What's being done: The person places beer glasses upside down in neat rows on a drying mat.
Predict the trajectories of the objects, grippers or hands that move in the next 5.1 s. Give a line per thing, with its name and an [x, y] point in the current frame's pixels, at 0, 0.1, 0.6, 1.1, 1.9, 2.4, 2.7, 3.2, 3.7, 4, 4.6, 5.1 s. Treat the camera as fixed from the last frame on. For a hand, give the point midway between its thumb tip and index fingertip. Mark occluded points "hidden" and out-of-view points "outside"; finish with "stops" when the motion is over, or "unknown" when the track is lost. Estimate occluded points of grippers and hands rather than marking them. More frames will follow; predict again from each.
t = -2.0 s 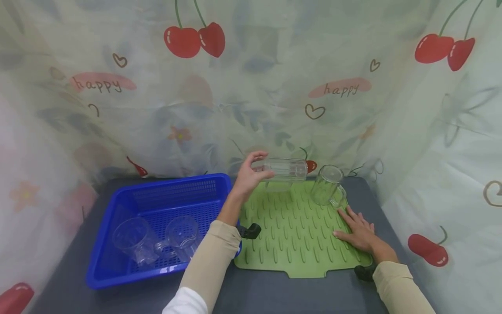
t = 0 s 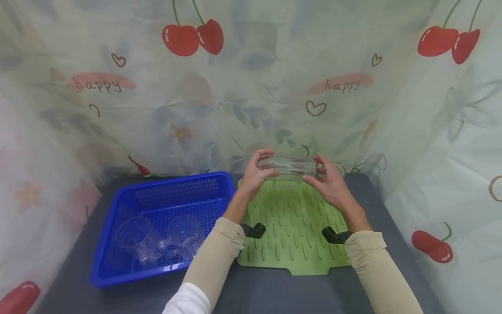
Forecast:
left hand: [276, 162] [276, 162] [277, 163] [284, 172] [285, 178] [282, 171] [283, 168] [284, 166] [283, 168] [281, 170] [285, 176] [285, 176]
right hand: [309, 164] [308, 164] [308, 162] [304, 161] [292, 165] [321, 169] [341, 178] [347, 203] [338, 216] [336, 221] [336, 221] unknown

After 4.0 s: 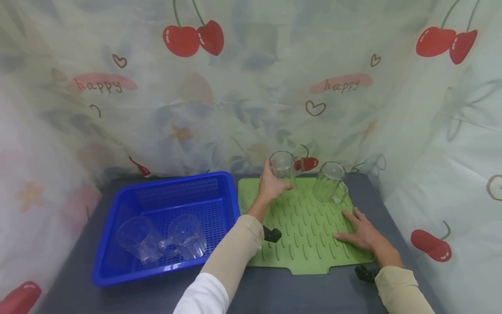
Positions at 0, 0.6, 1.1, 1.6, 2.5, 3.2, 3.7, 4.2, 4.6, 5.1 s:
clear glass beer mug: [282, 168] [285, 173] [284, 174] [287, 175] stops
left hand: [281, 170] [285, 176] [284, 176] [286, 177] [284, 168] [284, 159] [282, 157] [273, 157] [257, 156] [232, 157]

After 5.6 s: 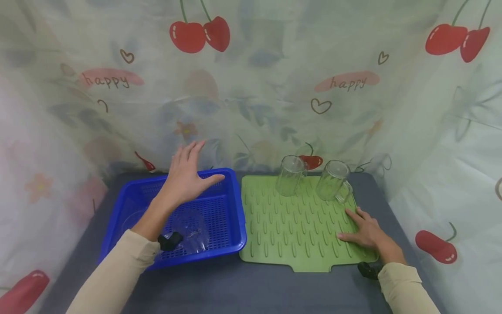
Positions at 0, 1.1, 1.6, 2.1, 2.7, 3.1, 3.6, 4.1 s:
clear glass beer mug: [191, 232] [191, 232] [191, 232] [191, 232] [189, 234] [191, 232] [187, 221] [196, 196]
left hand: [216, 158] [215, 197] [216, 209] [211, 224] [208, 228] [203, 230] [197, 213] [196, 190]

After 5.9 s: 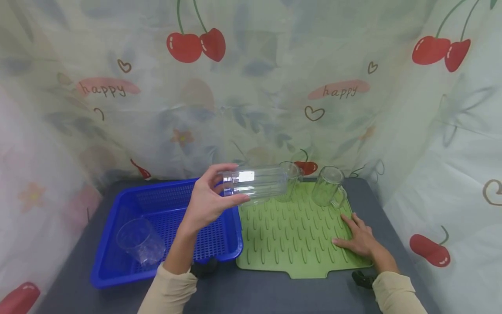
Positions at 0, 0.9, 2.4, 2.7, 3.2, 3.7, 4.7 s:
clear glass beer mug: [255, 183] [295, 194] [326, 210] [325, 213] [326, 214] [328, 216] [333, 214]
left hand: [242, 182] [284, 191] [317, 205] [317, 207] [316, 208] [318, 209] [325, 213]
right hand: [334, 225] [334, 224] [336, 223] [337, 223] [348, 215] [345, 210] [340, 201]

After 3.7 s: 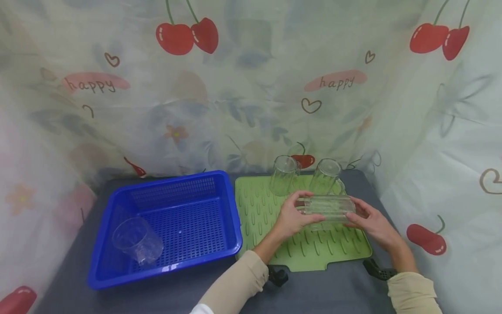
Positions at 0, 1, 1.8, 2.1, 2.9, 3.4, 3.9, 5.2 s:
clear glass beer mug: [326, 209] [332, 208] [329, 205] [331, 204] [336, 205] [338, 210] [336, 215] [337, 215]
left hand: [316, 203] [323, 207] [320, 204] [321, 203] [329, 207] [331, 212] stops
right hand: [343, 204] [338, 194] [349, 208] [346, 217] [343, 226] stops

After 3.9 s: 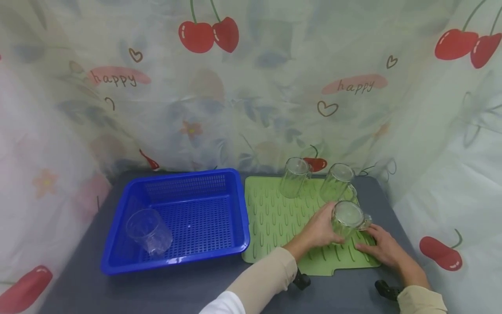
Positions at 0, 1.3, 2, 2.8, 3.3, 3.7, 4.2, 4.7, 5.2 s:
left hand: [340, 221] [339, 218] [337, 211] [303, 187] [274, 183] [252, 184] unknown
right hand: [354, 233] [354, 233] [354, 222] stops

